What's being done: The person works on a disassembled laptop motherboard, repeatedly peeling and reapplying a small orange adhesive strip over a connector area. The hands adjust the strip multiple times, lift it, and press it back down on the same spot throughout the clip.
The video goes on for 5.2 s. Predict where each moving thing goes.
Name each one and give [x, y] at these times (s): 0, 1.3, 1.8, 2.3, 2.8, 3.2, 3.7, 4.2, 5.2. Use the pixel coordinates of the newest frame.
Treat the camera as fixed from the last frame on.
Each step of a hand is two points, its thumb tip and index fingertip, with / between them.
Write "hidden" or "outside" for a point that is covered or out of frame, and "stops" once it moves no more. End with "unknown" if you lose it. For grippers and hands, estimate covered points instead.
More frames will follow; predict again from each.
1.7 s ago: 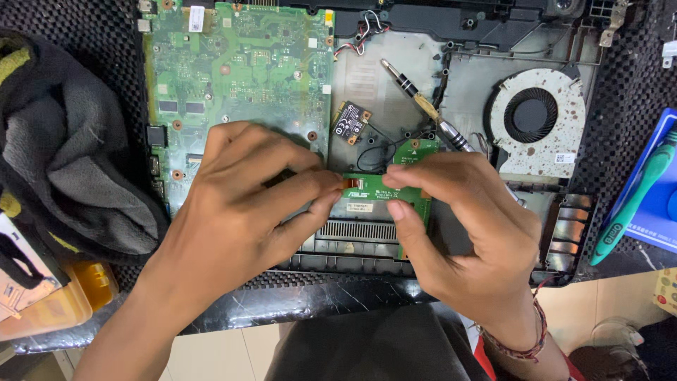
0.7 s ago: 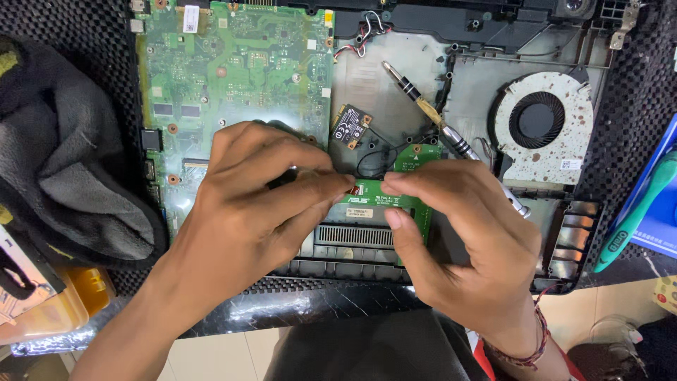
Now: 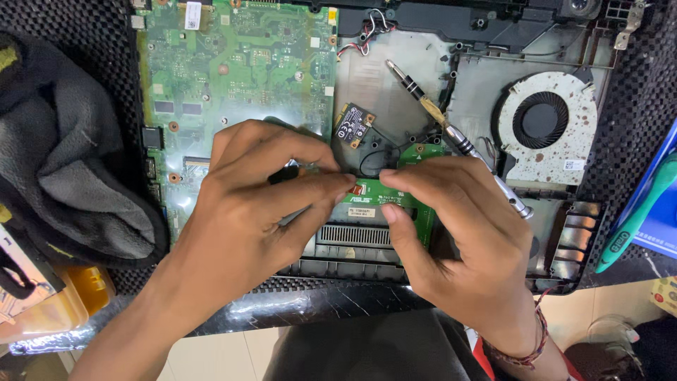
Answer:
small orange ribbon strip: [354, 189] [354, 190] [356, 188] [388, 224] [358, 349] [347, 372] [354, 309] [355, 296] [359, 288]
left hand: [341, 186]/[350, 189] [342, 185]/[350, 192] [340, 182]/[350, 190] [352, 218]/[375, 219] [344, 357]/[348, 312] [330, 377]/[337, 336] [324, 313]/[330, 277] [319, 305]/[333, 271] [329, 279]/[340, 246]
right hand: [390, 199]/[387, 182] [389, 199]/[387, 180] [391, 199]/[388, 180] [387, 229]/[395, 213] outside/[355, 374] outside [359, 331]/[356, 314] [366, 304]/[354, 279] [374, 309]/[362, 296]

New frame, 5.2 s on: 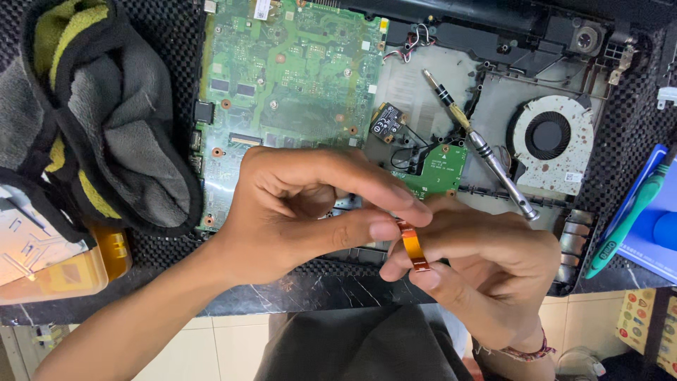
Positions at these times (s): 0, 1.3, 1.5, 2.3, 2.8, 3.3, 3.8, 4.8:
small orange ribbon strip: [413, 246] [433, 250] [432, 251] [423, 196] [368, 167] [365, 169] [366, 168] [394, 173]
left hand: [392, 232]/[408, 201] [404, 256]/[403, 227] [404, 258]/[402, 229] [404, 200]/[413, 201] [377, 174]/[381, 177] [377, 176]/[381, 179] [383, 179]/[382, 176] [392, 172]/[400, 158]
right hand: [422, 268]/[404, 261] [464, 255]/[423, 238] [465, 255]/[420, 238] [426, 204]/[419, 199] [426, 180]/[424, 165] stops

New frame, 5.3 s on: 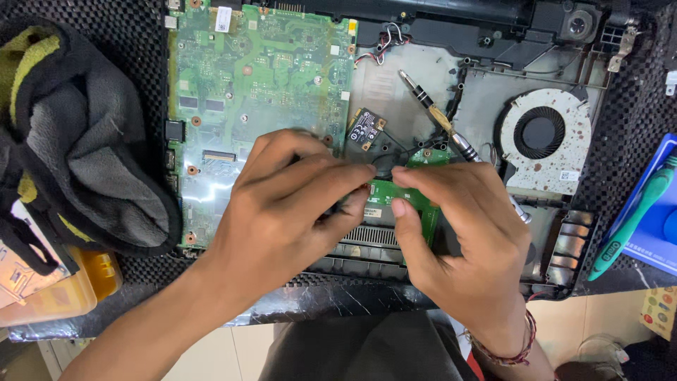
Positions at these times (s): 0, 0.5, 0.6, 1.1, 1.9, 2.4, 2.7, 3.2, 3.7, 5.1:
left hand: [364, 181]/[370, 174] [363, 195]/[354, 195] [358, 197]/[351, 192] [357, 193]/[372, 184] [363, 194]/[366, 184] [363, 200]/[363, 188] [361, 199]/[359, 190] [352, 196]/[367, 185] [346, 195]/[369, 183] [351, 193]/[352, 186]

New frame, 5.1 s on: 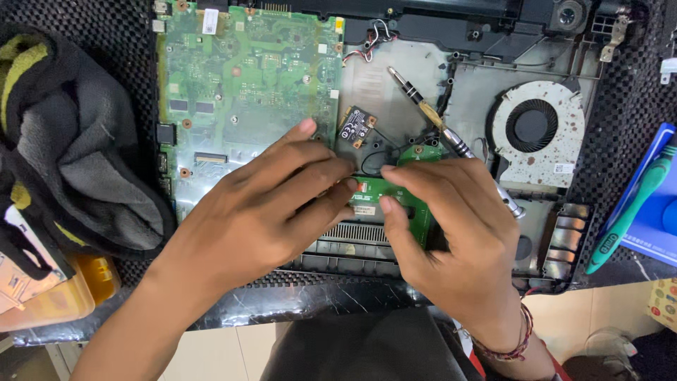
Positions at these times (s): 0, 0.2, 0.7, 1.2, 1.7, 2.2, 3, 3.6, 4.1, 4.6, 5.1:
left hand: [344, 192]/[344, 184] [346, 190]/[342, 186] [355, 194]/[343, 188] [355, 195]/[347, 185] [347, 199]/[338, 188] [339, 193]/[333, 185] [346, 186]/[340, 183] [356, 182]/[341, 195] [355, 185]/[347, 192] [351, 188]/[340, 203] [354, 191]/[349, 198]
right hand: [388, 191]/[386, 174] [378, 196]/[383, 169] [373, 196]/[385, 164] [374, 194]/[384, 167] [371, 194]/[378, 178] [373, 187]/[360, 186] [375, 197]/[382, 179] [380, 199]/[384, 178] [376, 200]/[385, 179] [385, 200]/[384, 178] [384, 198]/[386, 178]

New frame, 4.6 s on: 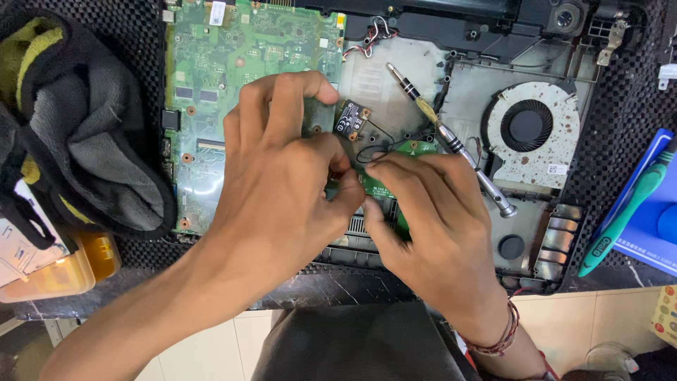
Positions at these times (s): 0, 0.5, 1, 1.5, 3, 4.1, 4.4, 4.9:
left hand: [342, 177]/[330, 190] [345, 180]/[339, 186] [347, 178]/[339, 185] [336, 183]/[346, 154] [333, 175]/[338, 168] [325, 179]/[343, 173] [319, 186]/[342, 175] [327, 195]/[344, 180]
right hand: [374, 190]/[373, 167] [374, 188]/[376, 167] [369, 189]/[376, 168] [366, 187]/[373, 168] [363, 183]/[365, 169] [358, 195]/[366, 174] [360, 197]/[366, 178] [358, 204]/[366, 175]

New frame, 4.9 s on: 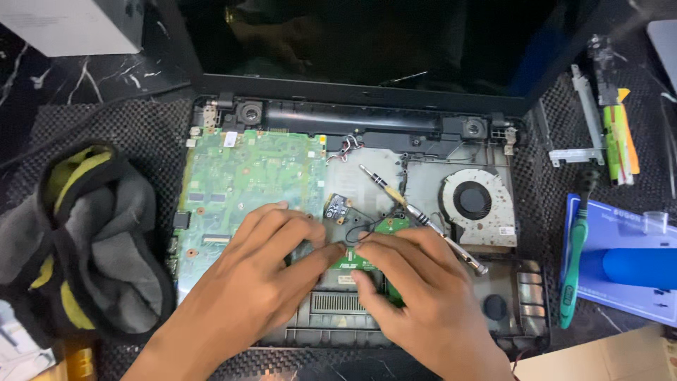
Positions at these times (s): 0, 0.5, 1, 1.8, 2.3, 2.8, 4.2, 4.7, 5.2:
small orange ribbon strip: [346, 256] [344, 255] [345, 258] [345, 257] [344, 255] hidden [350, 268] [346, 269] [326, 255]
left hand: [328, 268]/[341, 251] [325, 270]/[335, 257] [330, 264]/[339, 256] [326, 264]/[340, 254] [325, 259]/[338, 248] [322, 255]/[333, 254] [336, 275]/[340, 270] [337, 272]/[335, 276] [334, 261]/[335, 254]
right hand: [354, 277]/[359, 247] [352, 274]/[358, 248] [358, 269]/[362, 254] [358, 267]/[362, 252] [355, 269]/[361, 252] [357, 266]/[361, 246] [358, 271]/[355, 271] [353, 272]/[348, 270] [362, 269]/[361, 247]

